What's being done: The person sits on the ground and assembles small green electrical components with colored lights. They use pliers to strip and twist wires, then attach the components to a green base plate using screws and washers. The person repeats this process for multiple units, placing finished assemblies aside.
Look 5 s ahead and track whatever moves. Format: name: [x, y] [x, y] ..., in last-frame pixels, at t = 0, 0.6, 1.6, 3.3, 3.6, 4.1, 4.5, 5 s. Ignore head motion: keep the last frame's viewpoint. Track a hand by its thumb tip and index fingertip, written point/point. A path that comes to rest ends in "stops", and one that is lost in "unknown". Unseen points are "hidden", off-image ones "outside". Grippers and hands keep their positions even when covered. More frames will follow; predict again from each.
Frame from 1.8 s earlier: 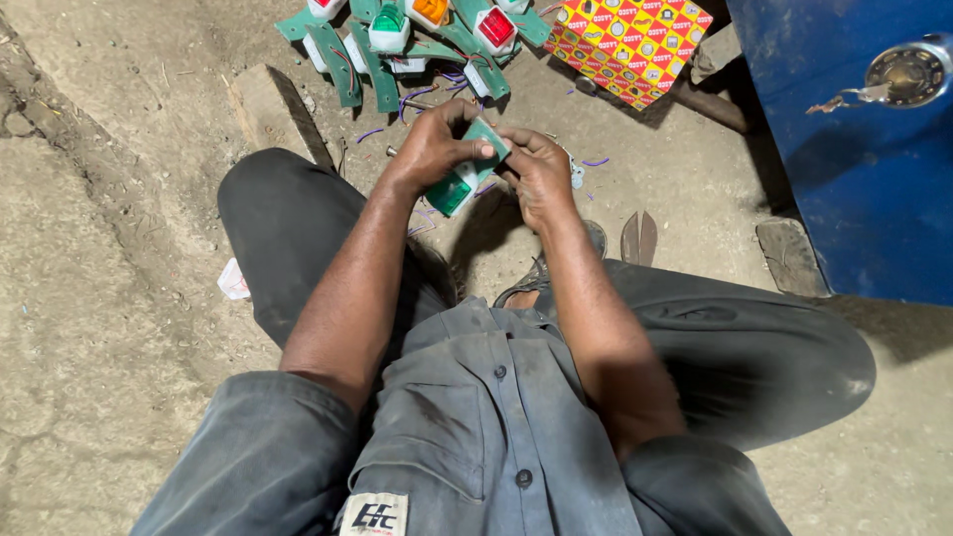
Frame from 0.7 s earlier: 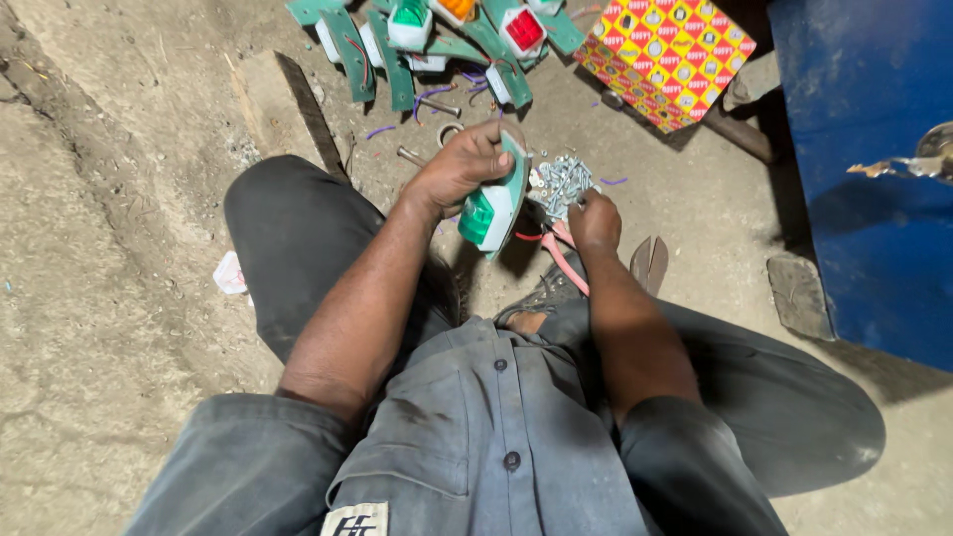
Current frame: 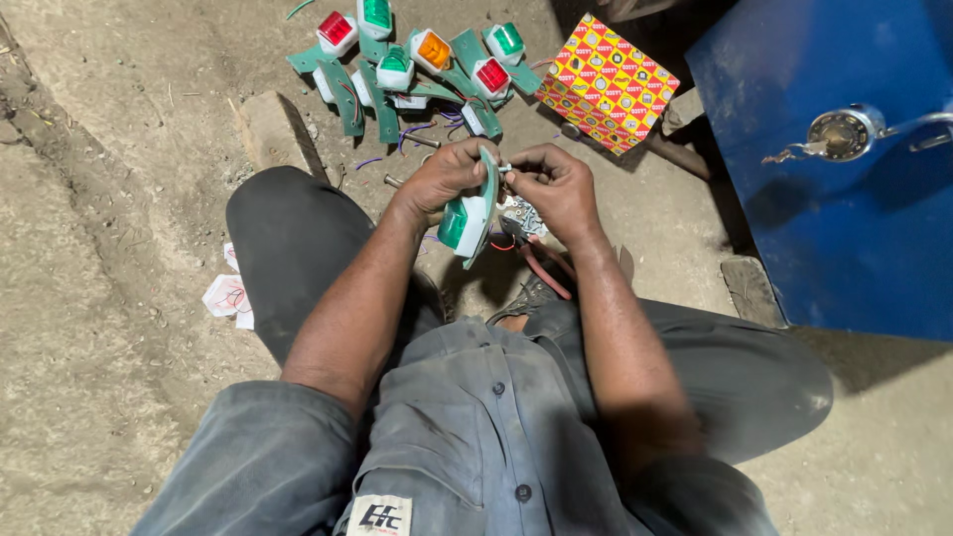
white lamp housing on green base plate with wire leads: [481, 119] [481, 119] [481, 119] [481, 119] [481, 119] [481, 119] [492, 121] [481, 157]
left hand: [482, 165]/[496, 161] [488, 171]/[500, 162] [491, 172]/[496, 153] [442, 103]/[425, 62] [403, 88]/[398, 76] [453, 130]/[443, 123] [480, 125]/[467, 128] [462, 171]/[456, 176]
right hand: [510, 176]/[514, 161] [513, 178]/[510, 166] [543, 134]/[526, 193] unknown

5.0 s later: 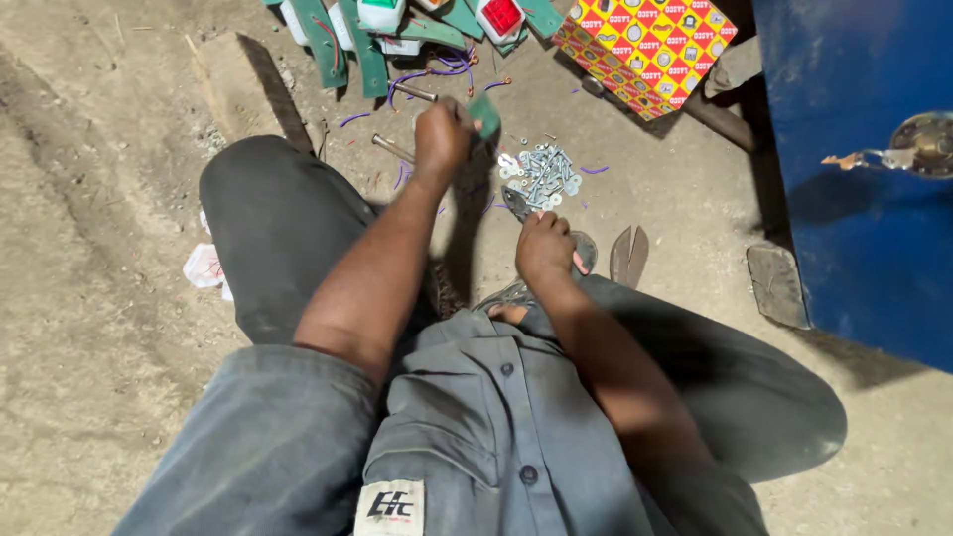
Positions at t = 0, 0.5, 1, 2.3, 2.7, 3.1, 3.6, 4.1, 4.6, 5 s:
white lamp housing on green base plate with wire leads: [481, 122] [483, 161] [486, 145] [484, 140] [484, 139] [479, 139] [477, 133] [476, 129] [471, 128] [466, 137]
pink-handled pliers: [526, 213] [548, 207] [532, 196] [527, 189] [523, 188] [507, 194] [540, 171] [525, 177] [519, 181] [508, 191]
left hand: [469, 114]/[463, 120] [490, 151]/[480, 149] [504, 160]/[501, 153] [513, 163]/[515, 171] [510, 162]/[510, 171] [487, 140]/[491, 153] [506, 145]/[509, 150] [515, 157]/[520, 163] [506, 153]/[507, 158] [487, 132]/[488, 147]
right hand: [528, 236]/[543, 221] [539, 228]/[541, 228] [531, 228]/[521, 207] [544, 218]/[549, 201] [534, 211]/[539, 214] [519, 209]/[503, 195] [547, 208]/[543, 199] [545, 206]/[550, 192] [526, 202]/[523, 201] [526, 211]/[511, 191]

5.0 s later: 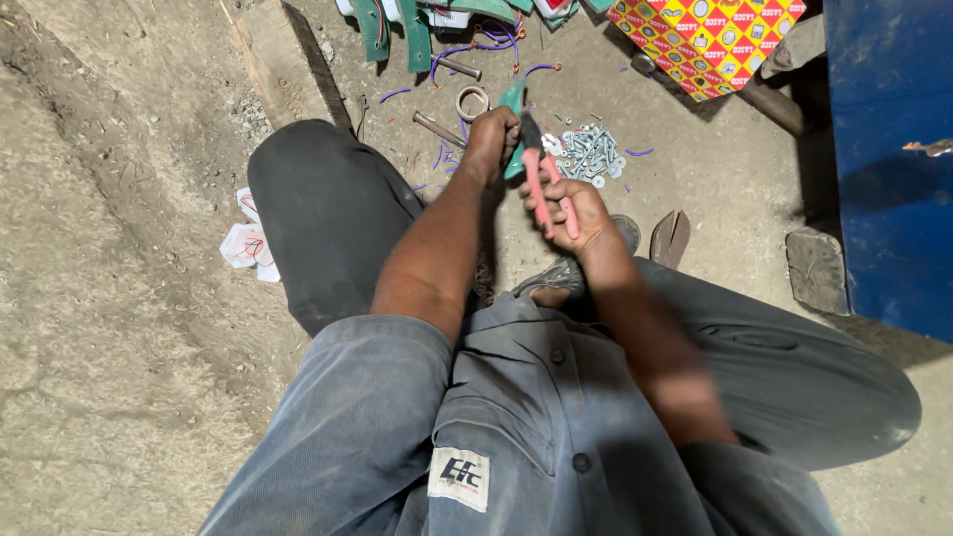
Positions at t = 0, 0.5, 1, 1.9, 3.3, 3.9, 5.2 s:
pink-handled pliers: [542, 173] [568, 195] [574, 198] [590, 204] stops
left hand: [514, 111]/[514, 126] [532, 136]/[538, 136] [535, 155]/[541, 152] [453, 75]/[452, 75] [514, 163]/[523, 169] [516, 164]/[525, 165] [520, 169]/[534, 169]
right hand: [554, 193]/[539, 172] [577, 221]/[588, 209] [539, 146]/[540, 139] [522, 201]/[518, 205] [523, 172]/[518, 171] [535, 164]/[529, 174] [534, 178]/[539, 175]

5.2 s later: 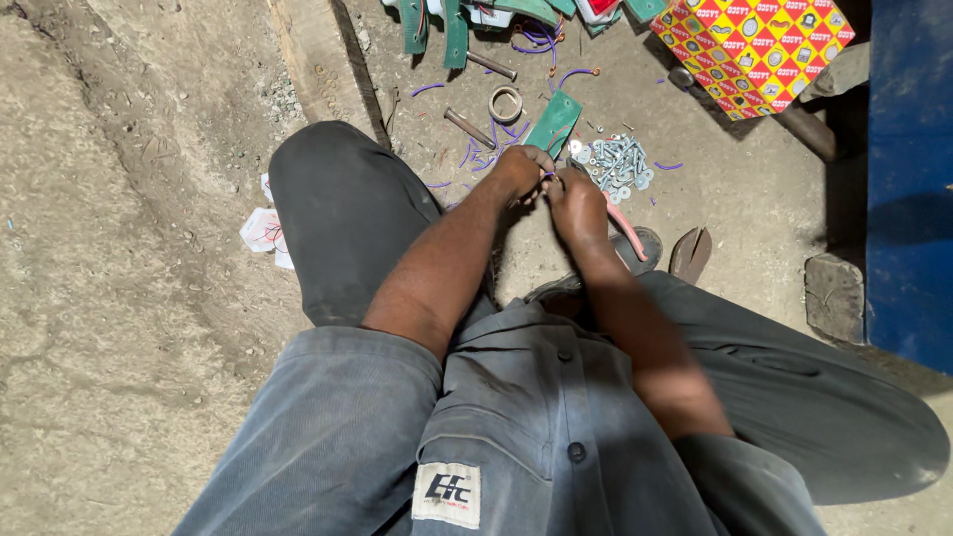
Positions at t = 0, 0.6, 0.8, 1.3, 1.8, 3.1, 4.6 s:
short purple wire with copper terminal: [548, 174] [553, 172] [553, 169] [548, 172] [548, 172] [547, 234] [533, 196]
left hand: [538, 170]/[553, 171] [541, 169]/[561, 166] [541, 165]/[560, 164] [537, 169]/[553, 168] [538, 165]/[554, 166] [516, 123]/[490, 88] outside
right hand: [553, 181]/[558, 178] [560, 175]/[564, 169] [560, 174]/[568, 165] [557, 173]/[546, 177] [559, 169]/[553, 178] [548, 186]/[548, 190] [541, 154]/[538, 156]

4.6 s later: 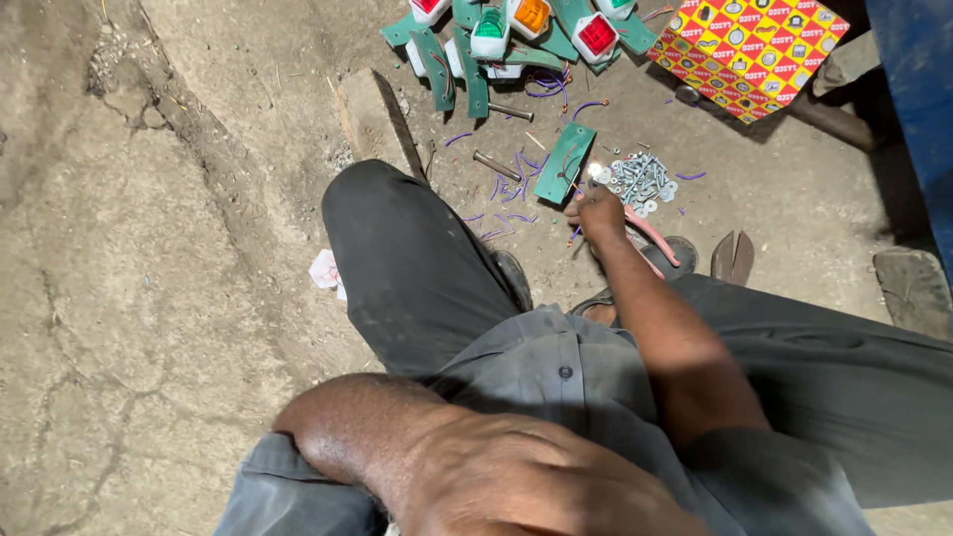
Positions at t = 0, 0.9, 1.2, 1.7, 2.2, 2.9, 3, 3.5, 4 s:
short purple wire with copper terminal: [575, 234] [559, 229] [561, 225] [560, 233] [562, 239] [568, 244] [568, 244] [579, 239] [589, 252]
left hand: outside outside outside [555, 196]/[542, 193] [561, 213]/[550, 211] [580, 184]/[577, 198] [584, 182]/[583, 191] [587, 197]/[582, 218] [590, 183]/[592, 199]
right hand: [578, 194]/[575, 196] [571, 197]/[567, 196] [569, 197]/[563, 197] [577, 203]/[573, 204] [572, 208]/[566, 205] [579, 214]/[571, 214] [577, 216]/[571, 217] [589, 208]/[585, 213] [595, 218]/[591, 219]

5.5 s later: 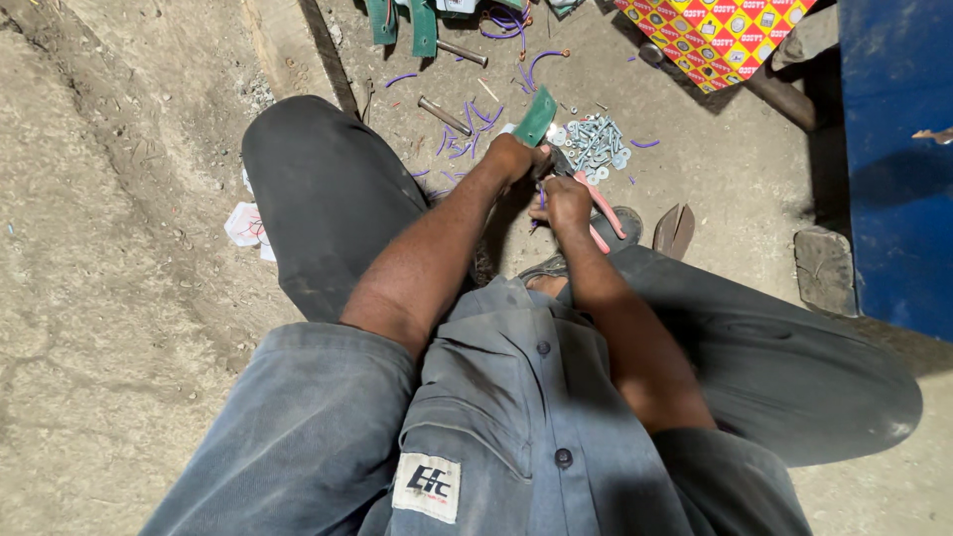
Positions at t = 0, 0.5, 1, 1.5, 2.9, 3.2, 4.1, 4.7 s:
white lamp housing on green base plate with wire leads: [533, 121] [537, 116] [521, 122] [521, 122] [525, 127] [530, 124] [524, 133] [520, 136]
short purple wire with copper terminal: [541, 203] [545, 196] [541, 212] [545, 212] [536, 203] [530, 205] [513, 197] hidden
left hand: [552, 149]/[530, 158] [549, 138]/[528, 142] [547, 171]/[550, 165] [547, 175]/[555, 166] [533, 174]/[522, 188] [542, 155]/[531, 172] [516, 156]/[523, 169] [497, 192]/[500, 186]
right hand: [548, 176]/[540, 184] [569, 174]/[550, 181] [558, 184]/[549, 176] [554, 183]/[544, 180] [540, 172]/[536, 176] [540, 172]/[536, 177] [519, 173]/[512, 187] [512, 186]/[522, 180]

